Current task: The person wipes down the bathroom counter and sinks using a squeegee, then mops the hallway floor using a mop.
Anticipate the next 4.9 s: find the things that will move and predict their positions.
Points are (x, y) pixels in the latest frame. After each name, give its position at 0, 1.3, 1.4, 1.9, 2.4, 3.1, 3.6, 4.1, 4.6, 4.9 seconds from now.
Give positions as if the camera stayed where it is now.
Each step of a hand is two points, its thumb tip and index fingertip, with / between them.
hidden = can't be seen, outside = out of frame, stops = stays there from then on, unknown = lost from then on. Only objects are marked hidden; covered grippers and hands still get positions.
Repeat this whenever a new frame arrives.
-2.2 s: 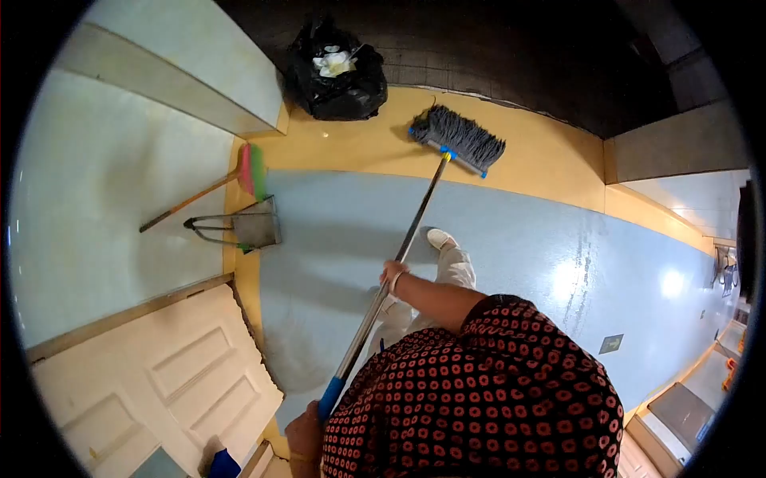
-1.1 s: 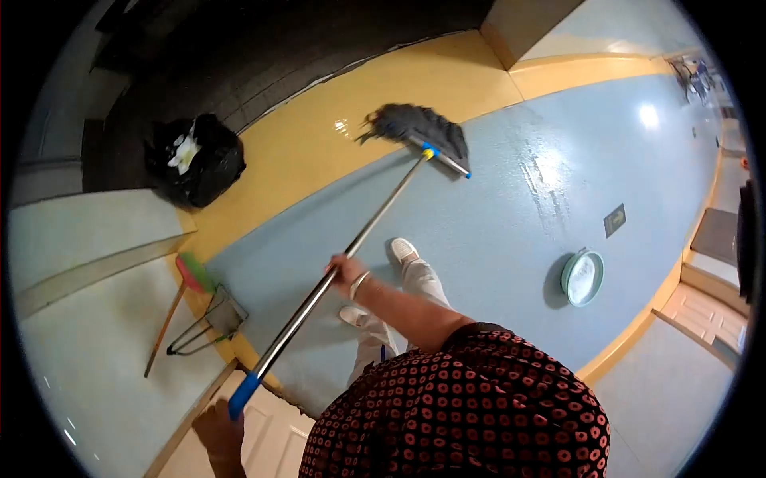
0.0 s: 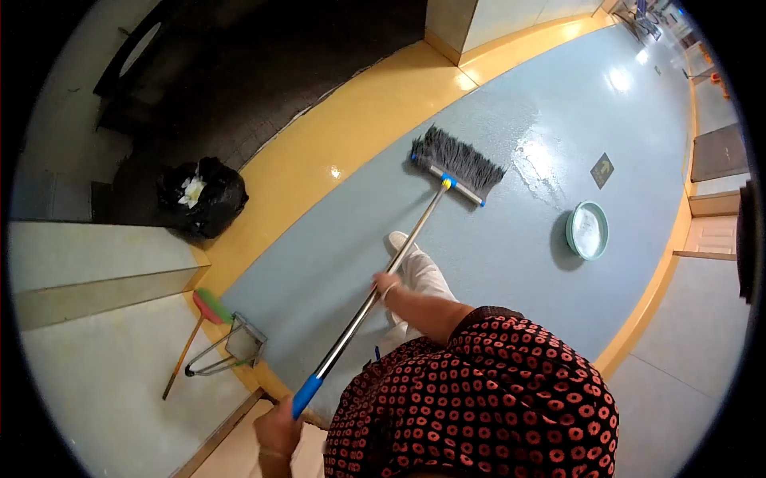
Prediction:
gray string mop with metal pole and blue grip: (408, 244) (493, 162) (499, 154) (456, 204) (427, 254) (415, 239) (448, 284) (424, 289) (297, 290) (300, 277)
left hand: (300, 415)/(291, 404) (420, 217)/(411, 208) (435, 201)/(427, 192) (358, 329)/(347, 318) (297, 405)/(288, 397) (277, 372)/(266, 363) (302, 325)/(304, 319) (285, 368)/(284, 363) (274, 439)/(266, 436) (303, 432)/(296, 429)
right hand: (375, 271)/(375, 276) (455, 227)/(449, 228) (461, 246)/(457, 246) (419, 248)/(410, 255) (384, 276)/(379, 279) (381, 251)/(380, 255) (436, 274)/(434, 277) (412, 287)/(410, 290) (301, 321)/(302, 326) (311, 326)/(313, 331)

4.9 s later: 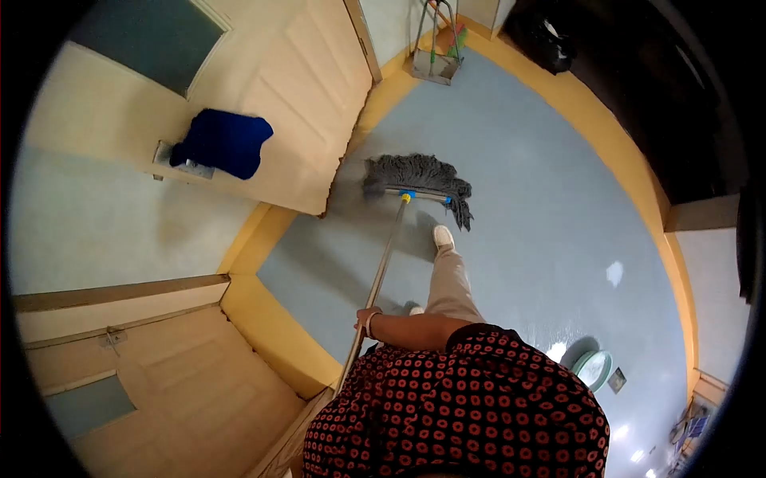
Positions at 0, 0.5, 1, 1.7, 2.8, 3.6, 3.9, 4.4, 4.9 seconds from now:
gray string mop with metal pole and blue grip: (383, 263) (385, 192) (432, 165) (425, 218) (524, 72) (537, 165) (524, 156) (572, 145) (583, 151)
left hand: (326, 440)/(315, 432) (338, 360)/(324, 347) (382, 369)/(360, 340) (210, 369)/(204, 357) (493, 126)/(480, 100) (473, 122)/(473, 114) (420, 116)/(428, 107) (525, 67)/(535, 66) (546, 118)/(553, 111)
right hand: (357, 314)/(356, 320) (363, 240)/(367, 243) (403, 208)/(405, 213) (379, 246)/(378, 251) (492, 99)/(496, 103) (480, 173)/(480, 173) (468, 167)/(467, 169) (524, 153)/(523, 153) (539, 157)/(536, 159)

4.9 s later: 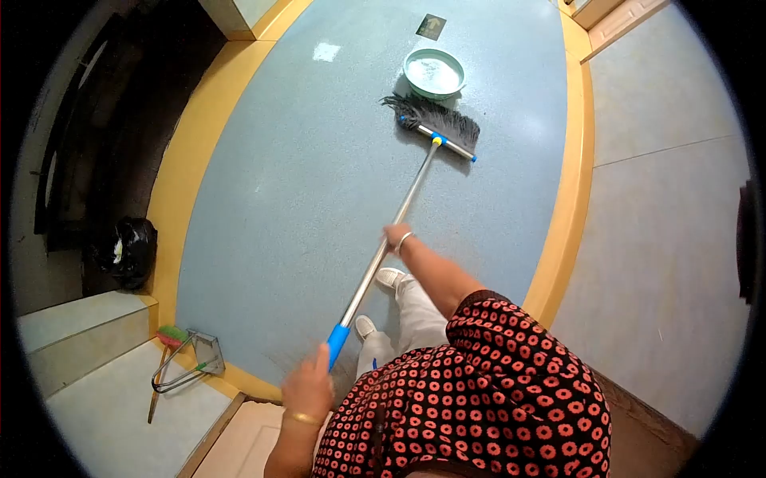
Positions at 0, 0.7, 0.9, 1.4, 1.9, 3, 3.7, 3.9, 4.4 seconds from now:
gray string mop with metal pole and blue grip: (403, 207) (373, 298) (356, 255) (423, 130) (408, 60) (458, 162) (510, 35) (518, 59) (563, 132)
left hand: (325, 374)/(323, 348) (286, 474)/(277, 458) (282, 460)/(272, 443) (396, 212)/(391, 214) (385, 158)/(378, 146) (328, 345)/(314, 319) (485, 93)/(478, 88) (472, 137)/(462, 120) (453, 233)/(443, 191)
right hand: (384, 227)/(383, 230) (343, 348)/(344, 345) (337, 312)/(339, 310) (414, 206)/(410, 205) (418, 212)/(415, 214) (411, 208)/(413, 211) (483, 151)/(479, 153) (484, 141)/(476, 144) (514, 140)/(509, 144)

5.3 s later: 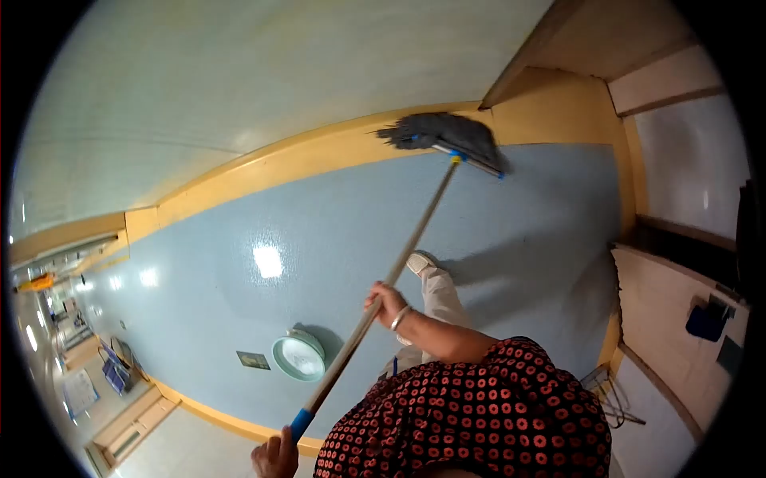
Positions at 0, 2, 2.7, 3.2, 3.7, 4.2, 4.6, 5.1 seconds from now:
gray string mop with metal pole and blue grip: (412, 244) (445, 326) (551, 378) (549, 364) (510, 326) (523, 324) (630, 283) (680, 178)
left hand: (293, 443)/(289, 429) (352, 425)/(355, 422) (537, 362)/(539, 359) (525, 358)/(532, 353) (417, 404)/(424, 390) (423, 390)/(421, 374) (591, 313)/(593, 294) (638, 198)/(622, 175)
right hand: (373, 288)/(378, 289) (406, 296)/(402, 295) (542, 361)/(540, 360) (536, 343)/(534, 344) (463, 306)/(461, 309) (476, 310)/(473, 312) (591, 270)/(588, 271) (602, 214)/(599, 216)

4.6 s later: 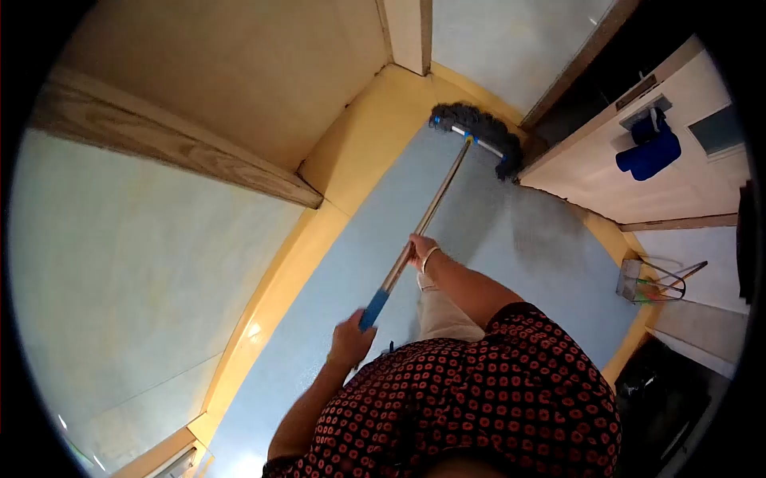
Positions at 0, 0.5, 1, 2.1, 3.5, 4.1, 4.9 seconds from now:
gray string mop with metal pole and blue grip: (436, 201) (241, 211) (330, 290) (461, 307) (385, 271) (424, 278) (374, 277)
left hand: (374, 328)/(364, 312) (223, 338)/(224, 321) (229, 427)/(225, 406) (313, 427)/(298, 421) (260, 406)/(244, 393) (310, 451)/(294, 437) (282, 455)/(278, 435)
right hand: (408, 237)/(407, 241) (302, 270)/(299, 278) (337, 292)/(333, 305) (434, 303)/(425, 309) (390, 257)/(388, 264) (402, 284)/(397, 291) (362, 290)/(357, 297)

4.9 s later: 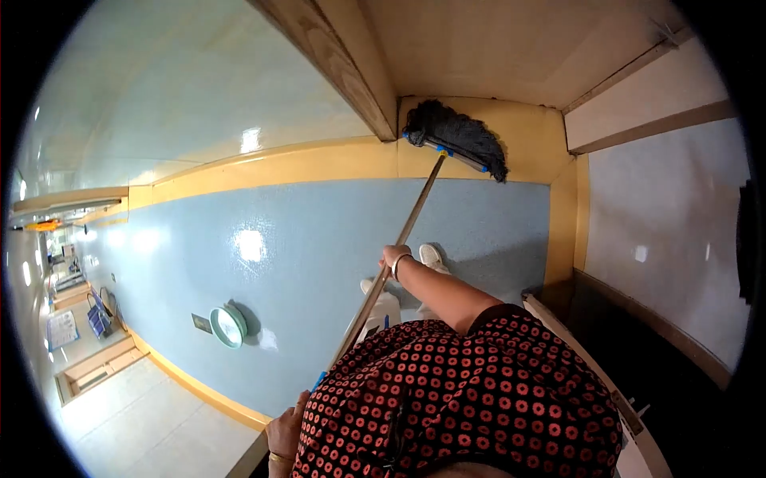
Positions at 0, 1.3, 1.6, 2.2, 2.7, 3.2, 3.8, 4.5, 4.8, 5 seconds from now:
gray string mop with metal pole and blue grip: (408, 226) (441, 255) (462, 216) (499, 151) (531, 192) (369, 321) (198, 438) (68, 377) (67, 339) (88, 367)
left hand: (301, 416)/(300, 389) (305, 445)/(293, 426) (343, 407)/(330, 387) (372, 291)/(360, 264) (404, 235)/(409, 209) (229, 352)/(230, 344) outside/(144, 477) unknown
right hand: (387, 251)/(382, 258) (396, 292)/(395, 298) (425, 252)/(422, 256) (459, 166)/(459, 169) (518, 191)/(521, 197) (421, 292)/(421, 301) (248, 411)/(247, 414) (92, 407)/(94, 407) (88, 366)/(91, 368) (107, 373)/(108, 376)

